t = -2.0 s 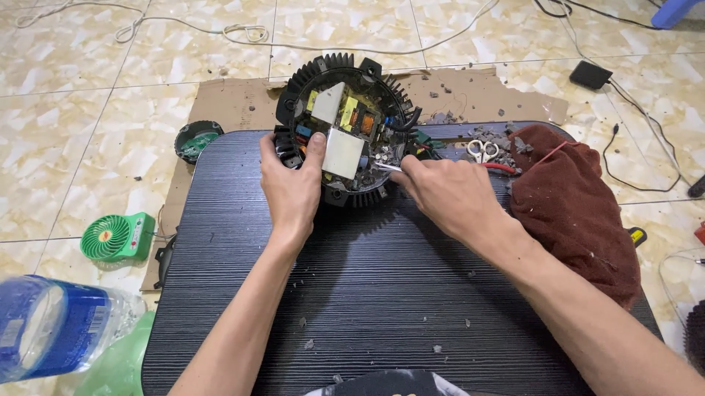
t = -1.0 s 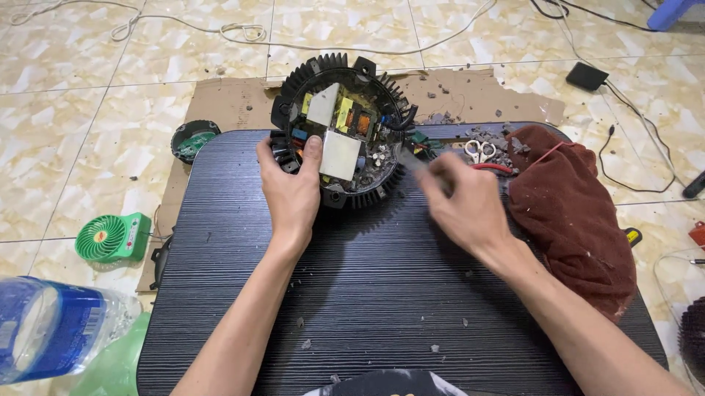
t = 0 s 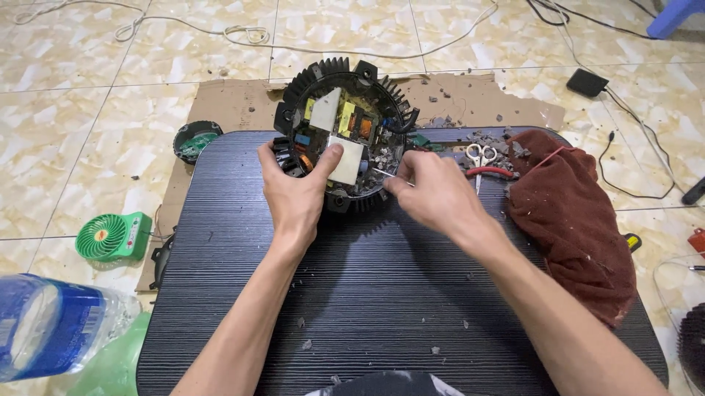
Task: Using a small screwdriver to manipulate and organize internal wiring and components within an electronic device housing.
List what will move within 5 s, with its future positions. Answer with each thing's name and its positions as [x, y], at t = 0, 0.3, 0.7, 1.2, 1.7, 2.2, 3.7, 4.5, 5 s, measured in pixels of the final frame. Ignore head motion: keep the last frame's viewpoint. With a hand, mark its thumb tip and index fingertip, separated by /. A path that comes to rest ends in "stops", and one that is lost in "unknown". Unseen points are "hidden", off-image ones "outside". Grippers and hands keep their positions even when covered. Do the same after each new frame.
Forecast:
metal tweezers: [395, 178] [398, 181] [397, 182] [396, 183] [397, 182] [402, 178] [414, 167] [401, 184] [391, 182]
right hand: [389, 186]/[396, 195] [387, 189]/[394, 195] [391, 189]/[395, 194] [389, 193]/[394, 199] [390, 192]/[396, 196] [403, 186]/[407, 191] [408, 177]/[411, 181] [402, 186]/[408, 225] [394, 184]/[399, 229]

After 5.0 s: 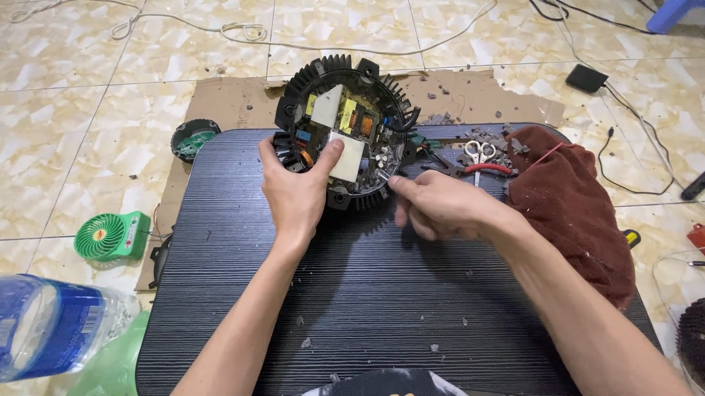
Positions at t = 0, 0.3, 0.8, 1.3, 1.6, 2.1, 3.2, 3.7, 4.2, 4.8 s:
metal tweezers: [389, 179] [392, 178] [386, 181] [413, 156] [423, 156] [396, 179] [384, 176] [388, 177] stops
right hand: [392, 181]/[398, 226] [396, 181]/[397, 226] [385, 185]/[403, 233] [416, 158]/[409, 211] [427, 161]/[419, 196] [398, 192]/[418, 199] [388, 189]/[398, 196] [392, 185]/[404, 190] [396, 187]/[405, 192] [394, 188]/[404, 196]

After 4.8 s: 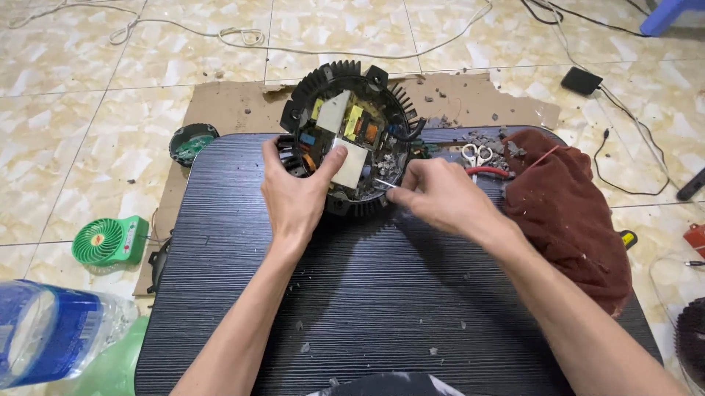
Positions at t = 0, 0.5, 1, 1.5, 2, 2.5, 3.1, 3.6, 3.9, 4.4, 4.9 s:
metal tweezers: [389, 185] [395, 180] [402, 183] [403, 185] [400, 184] [403, 187] [402, 182] [453, 167] [450, 164] [451, 187] [427, 188]
right hand: [392, 192]/[403, 201] [401, 193]/[413, 194] [402, 187]/[408, 191] [400, 191]/[411, 192] [401, 192]/[411, 187] [401, 195]/[412, 195] [400, 191]/[408, 198] [447, 180]/[451, 156] [441, 170]/[447, 152] [460, 153]/[437, 150] [431, 171]/[420, 156]

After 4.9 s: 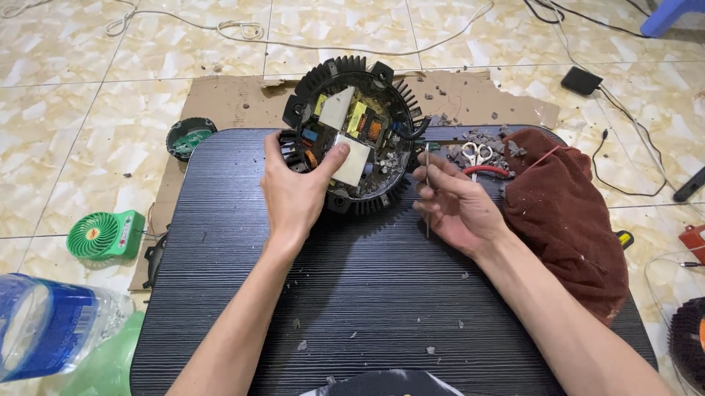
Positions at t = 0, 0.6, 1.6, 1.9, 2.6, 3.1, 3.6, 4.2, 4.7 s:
round black finned housing with circuit board: [350, 135] [350, 134] [344, 139] [334, 144] [332, 145] [340, 142] stops
metal tweezers: [427, 187] [425, 192] [390, 183] [384, 183] [385, 178] [392, 170] [395, 168] [399, 162] [401, 159]
left hand: [343, 144]/[286, 132] [342, 145]/[287, 131] [326, 163]/[285, 154] [314, 159]/[283, 147] [336, 182]/[277, 148] [341, 181]/[290, 156] [344, 176]/[291, 155] [332, 180]/[286, 171] [341, 179]/[296, 162]
right hand: [432, 170]/[421, 155] [418, 172]/[411, 171] [397, 185]/[405, 203] [395, 185]/[403, 201] [395, 176]/[407, 193] [394, 180]/[403, 189] [392, 178]/[404, 184] [395, 172]/[403, 177] [399, 171]/[416, 184]

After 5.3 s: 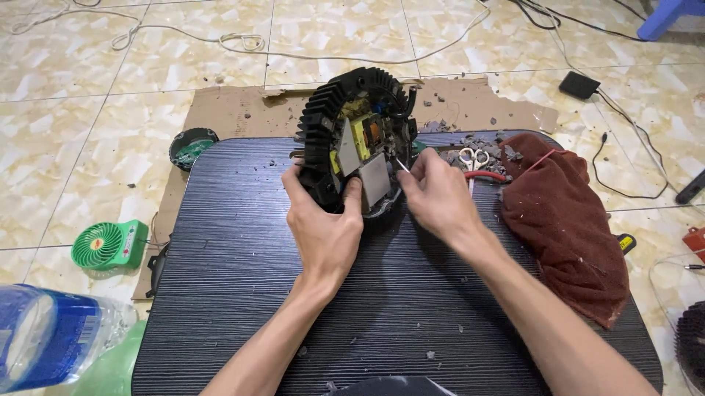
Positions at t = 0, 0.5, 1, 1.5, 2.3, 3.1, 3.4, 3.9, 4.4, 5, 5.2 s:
round black finned housing with circuit board: [355, 144] [340, 152] [353, 145] [350, 150] [348, 153] [338, 138] [341, 139] [331, 140] [323, 148] [326, 148] [332, 145]
metal tweezers: [403, 167] [405, 167] [402, 170] [410, 185] [412, 172] [391, 165] [389, 165] [401, 159] [388, 159] [378, 164] [383, 166]
left hand: [358, 184]/[313, 161] [339, 192]/[298, 179] [353, 186]/[310, 165] [352, 189]/[309, 175] [349, 192]/[306, 175] [336, 175]/[294, 158] [339, 176]/[297, 159] [328, 177]/[286, 166] [308, 184]/[271, 175] [317, 181]/[258, 178] [325, 184]/[284, 170]
right hand: [398, 179]/[410, 183] [403, 177]/[416, 185] [397, 184]/[414, 187] [405, 192]/[411, 182] [418, 187]/[418, 182] [392, 171]/[398, 177] [385, 174]/[388, 180] [398, 165]/[401, 173] [393, 164]/[392, 170] [383, 170]/[390, 182] [386, 170]/[393, 183]

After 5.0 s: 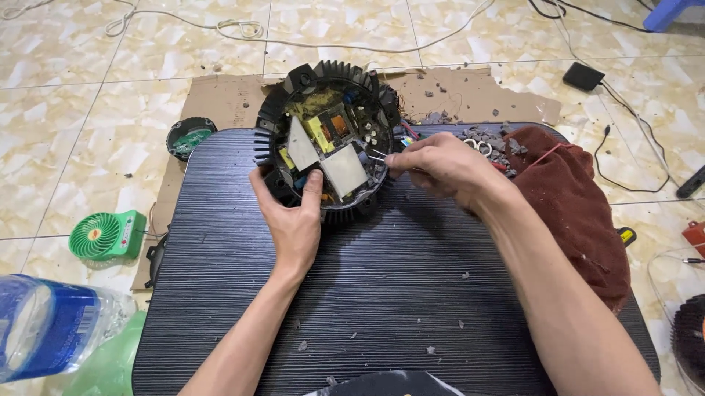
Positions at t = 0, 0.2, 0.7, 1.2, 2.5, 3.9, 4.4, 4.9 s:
metal tweezers: [381, 157] [386, 159] [380, 159] [385, 160] [374, 151] [401, 151] [383, 151] [383, 160]
left hand: [318, 174]/[257, 170] [326, 177]/[284, 162] [331, 184]/[285, 176] [324, 178]/[282, 171] [328, 172]/[257, 168] [330, 174]/[259, 181] stops
right hand: [386, 163]/[393, 175] [389, 163]/[396, 177] [372, 168]/[375, 185] [382, 167]/[381, 181] [376, 158]/[381, 171] [395, 157]/[394, 168] [383, 165]/[389, 175] [373, 166]/[385, 171]

